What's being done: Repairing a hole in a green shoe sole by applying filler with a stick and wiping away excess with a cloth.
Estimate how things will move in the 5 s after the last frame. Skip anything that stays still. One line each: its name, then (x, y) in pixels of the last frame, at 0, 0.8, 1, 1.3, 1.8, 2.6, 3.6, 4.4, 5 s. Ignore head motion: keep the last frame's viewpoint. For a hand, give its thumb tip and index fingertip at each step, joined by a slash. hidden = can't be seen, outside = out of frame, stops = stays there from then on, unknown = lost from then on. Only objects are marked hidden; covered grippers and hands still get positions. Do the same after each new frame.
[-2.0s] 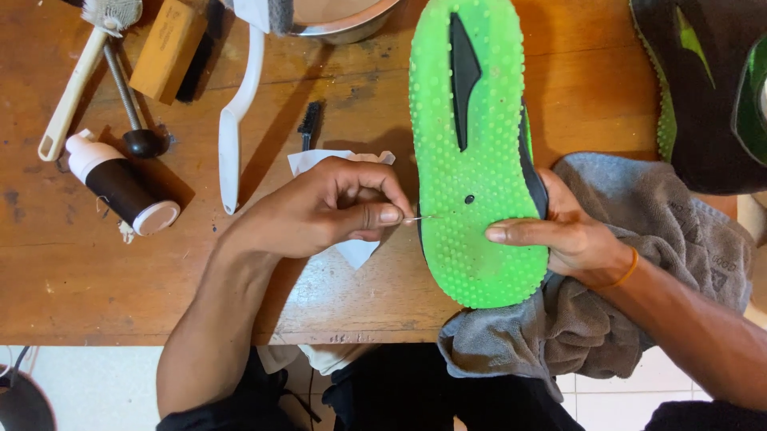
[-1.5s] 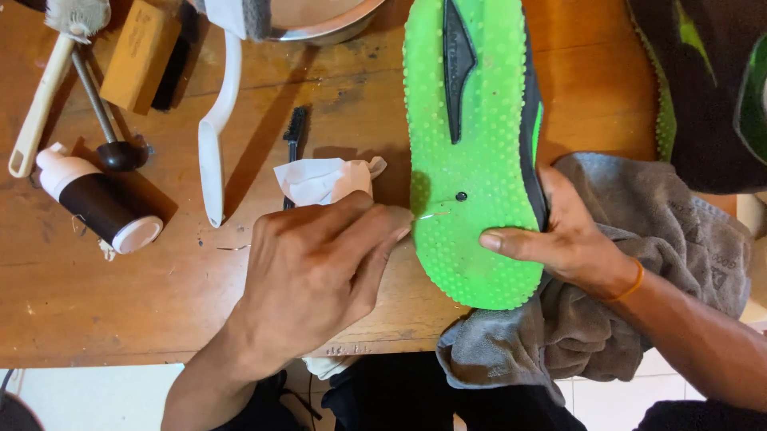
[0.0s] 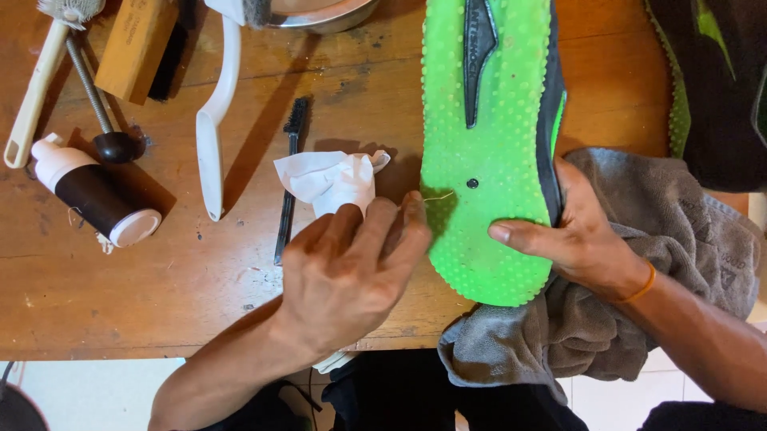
black shoe with green studded sole: (491, 141) (475, 148) (469, 151) (471, 151) (482, 146) (474, 150) (488, 167) (474, 188) (466, 180)
thin metal pick tool: (400, 207) (397, 218) (396, 224) (395, 225) (405, 220) (416, 253) (409, 219) (419, 210) (385, 211)
left hand: (405, 210)/(414, 204) (350, 222)/(396, 238) (372, 221)/(374, 248) (396, 219)/(391, 243) (422, 224)/(430, 216) (421, 225)/(434, 234) (410, 208)/(409, 221) (419, 208)/(417, 213) (402, 200)/(410, 210)
right hand: (495, 232)/(496, 176) (484, 228)/(485, 186) (482, 235)/(482, 183) (483, 236)/(481, 181) (494, 237)/(489, 179) (494, 241)/(486, 188) (522, 222)/(522, 207) (503, 218)/(476, 171) (498, 212)/(470, 168)

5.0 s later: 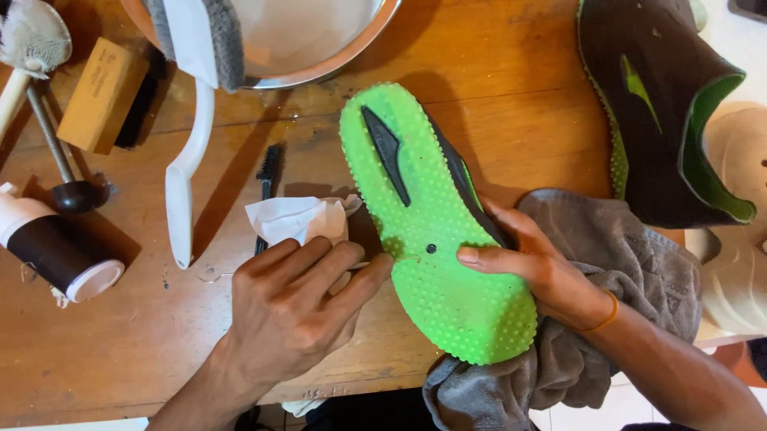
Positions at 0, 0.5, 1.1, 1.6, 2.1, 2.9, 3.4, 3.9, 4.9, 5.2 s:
black shoe with green studded sole: (434, 225) (436, 223) (438, 221) (431, 219) (431, 216) (424, 218) (416, 219) stops
thin metal pick tool: (357, 266) (362, 261) (359, 273) (368, 273) (343, 268) (363, 242) (370, 257) (376, 253) stops
left hand: (373, 255)/(381, 263) (372, 256)/(377, 262) (386, 266)/(384, 274) (345, 283)/(368, 286) (366, 267)/(377, 274) (337, 249)/(380, 232) (356, 255)/(410, 235) (372, 248)/(410, 235) stops
right hand: (465, 257)/(438, 213) (467, 256)/(439, 212) (464, 252)/(442, 206) (448, 262)/(436, 203) (449, 262)/(436, 203) (454, 275)/(438, 200) (449, 279)/(452, 183) stops

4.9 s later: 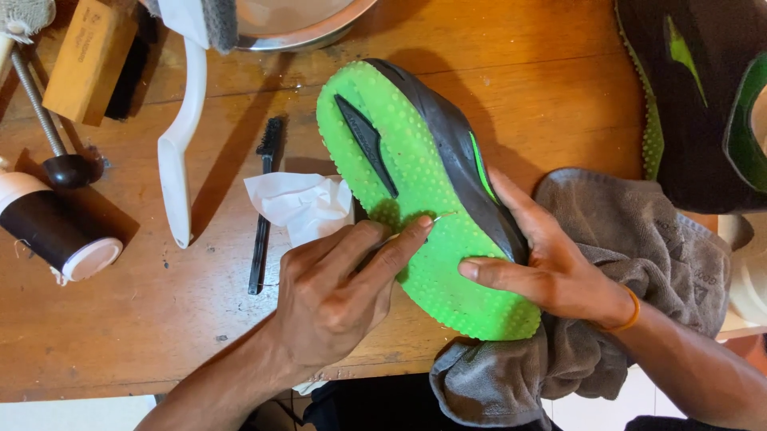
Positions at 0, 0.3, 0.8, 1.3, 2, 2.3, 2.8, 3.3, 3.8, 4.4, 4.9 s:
black shoe with green studded sole: (429, 199) (430, 201) (430, 200) (430, 200) (429, 201) (429, 201) (428, 201) (428, 203) (427, 204) (462, 206) (511, 252)
thin metal pick tool: (391, 238) (391, 240) (391, 239) (389, 240) (391, 240) (391, 239) (394, 239) (399, 242) (375, 217) (251, 235) (202, 246)
left hand: (381, 236)/(426, 222) (385, 237)/(426, 223) (382, 237)/(427, 222) (391, 239)/(426, 222) (394, 238)/(427, 222) (391, 237)/(428, 223) (392, 242)/(423, 221) (396, 245)/(420, 227) (379, 233)/(391, 215) (312, 199)/(252, 137) (281, 218)/(291, 177)
right hand: (468, 266)/(477, 169) (466, 267)/(472, 169) (467, 267)/(477, 169) (468, 268)/(477, 169) (464, 266)/(470, 167) (466, 267)/(477, 168) (467, 268)/(479, 170) (468, 267)/(483, 173) (471, 270)/(485, 171) (524, 261)/(495, 168) (658, 276)/(494, 142)

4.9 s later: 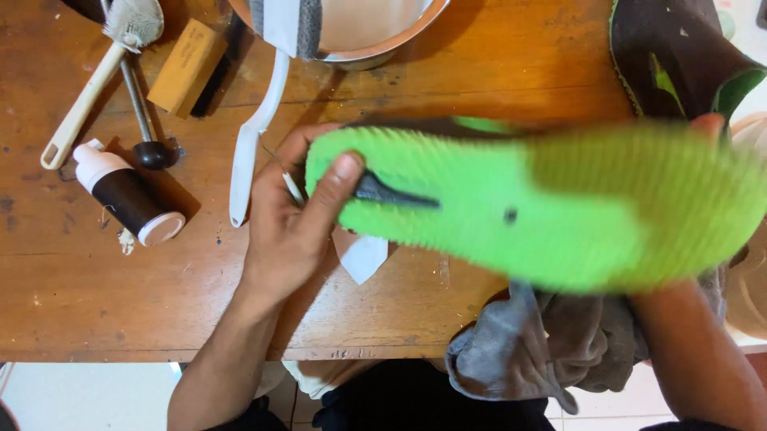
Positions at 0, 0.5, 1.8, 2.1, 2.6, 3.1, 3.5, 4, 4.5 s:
black shoe with green studded sole: (527, 204) (494, 134) (484, 153) (498, 149) (519, 129) (557, 117) (491, 133) (484, 139) (483, 138)
thin metal pick tool: (292, 187) (428, 270) hidden hidden (399, 123) (398, 208) (415, 219) (443, 208) (445, 218)
left hand: (355, 166)/(359, 144) (480, 311)/(463, 250) (385, 21)/(406, 25) (361, 60)/(368, 46) (390, 134)/(403, 113) (419, 208)/(449, 202) (415, 214)/(461, 207) (451, 206)/(474, 194) (433, 215)/(476, 205)
right hand: (639, 215)/(514, 133) (556, 152)/(482, 151) (518, 184)/(513, 179) (526, 168)/(485, 199) (556, 152)/(500, 149) (571, 188)/(565, 139) (514, 167)/(507, 163) (501, 179)/(499, 165) (502, 173)/(488, 159)

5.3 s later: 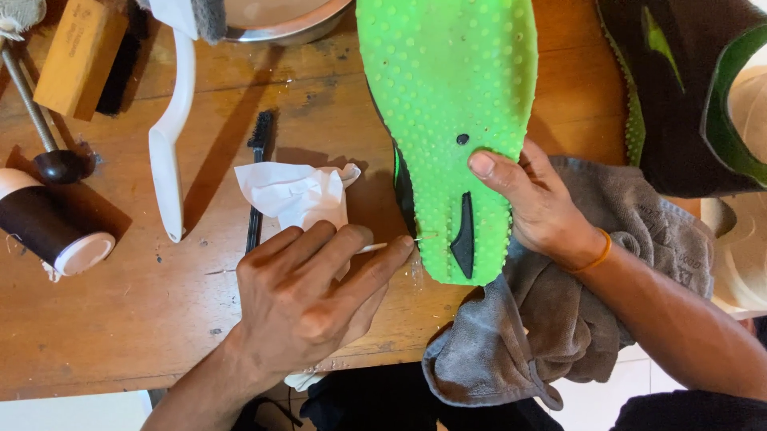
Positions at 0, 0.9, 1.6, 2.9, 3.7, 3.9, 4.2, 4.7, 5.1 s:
black shoe with green studded sole: (451, 122) (456, 126) (457, 126) (452, 125) (451, 120) (452, 121) (457, 120) (462, 117) (467, 113)
thin metal pick tool: (372, 248) (357, 266) (392, 260) (380, 238) (372, 234) (372, 234) (366, 239) (380, 244) (381, 244)
left hand: (390, 244)/(407, 243) (408, 248)/(413, 246) (405, 260)/(417, 245) (386, 245)/(416, 235) (390, 231)/(413, 239) (388, 233)/(412, 239) (387, 242)/(414, 237) (385, 248)/(411, 243) (397, 247)/(412, 238)
right hand: (479, 162)/(473, 149) (482, 163)/(485, 153) (482, 147)/(476, 142) (476, 148)/(471, 153) (478, 149)/(473, 141) (478, 148)/(468, 139) (481, 145)/(467, 136) (489, 142)/(478, 131) (494, 140)/(488, 124)

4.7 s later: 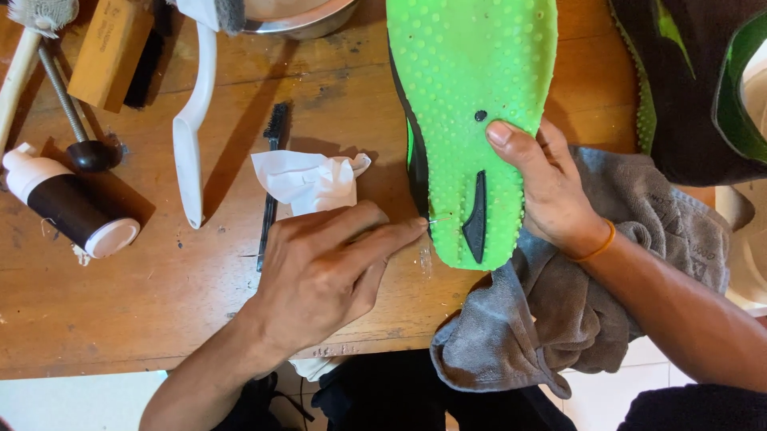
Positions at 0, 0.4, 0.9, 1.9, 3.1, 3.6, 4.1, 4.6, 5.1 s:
thin metal pick tool: (389, 227) (391, 227) (386, 225) (371, 232) (396, 250) (402, 245) (386, 238) (385, 238) (397, 231)
left hand: (395, 232)/(420, 226) (406, 230)/(421, 221) (401, 228)/(417, 223) (395, 228)/(411, 228) (406, 249)/(419, 229) (378, 271)/(421, 238) (402, 239)/(419, 235) (400, 243)/(417, 238) (394, 238)/(415, 223)
right hand: (498, 132)/(487, 121) (502, 130)/(497, 115) (496, 144)/(490, 134) (488, 145)/(477, 136) (492, 141)/(483, 130) (494, 139)/(483, 130) (491, 143)/(482, 140) (493, 145)/(489, 150) (499, 141)/(486, 123)

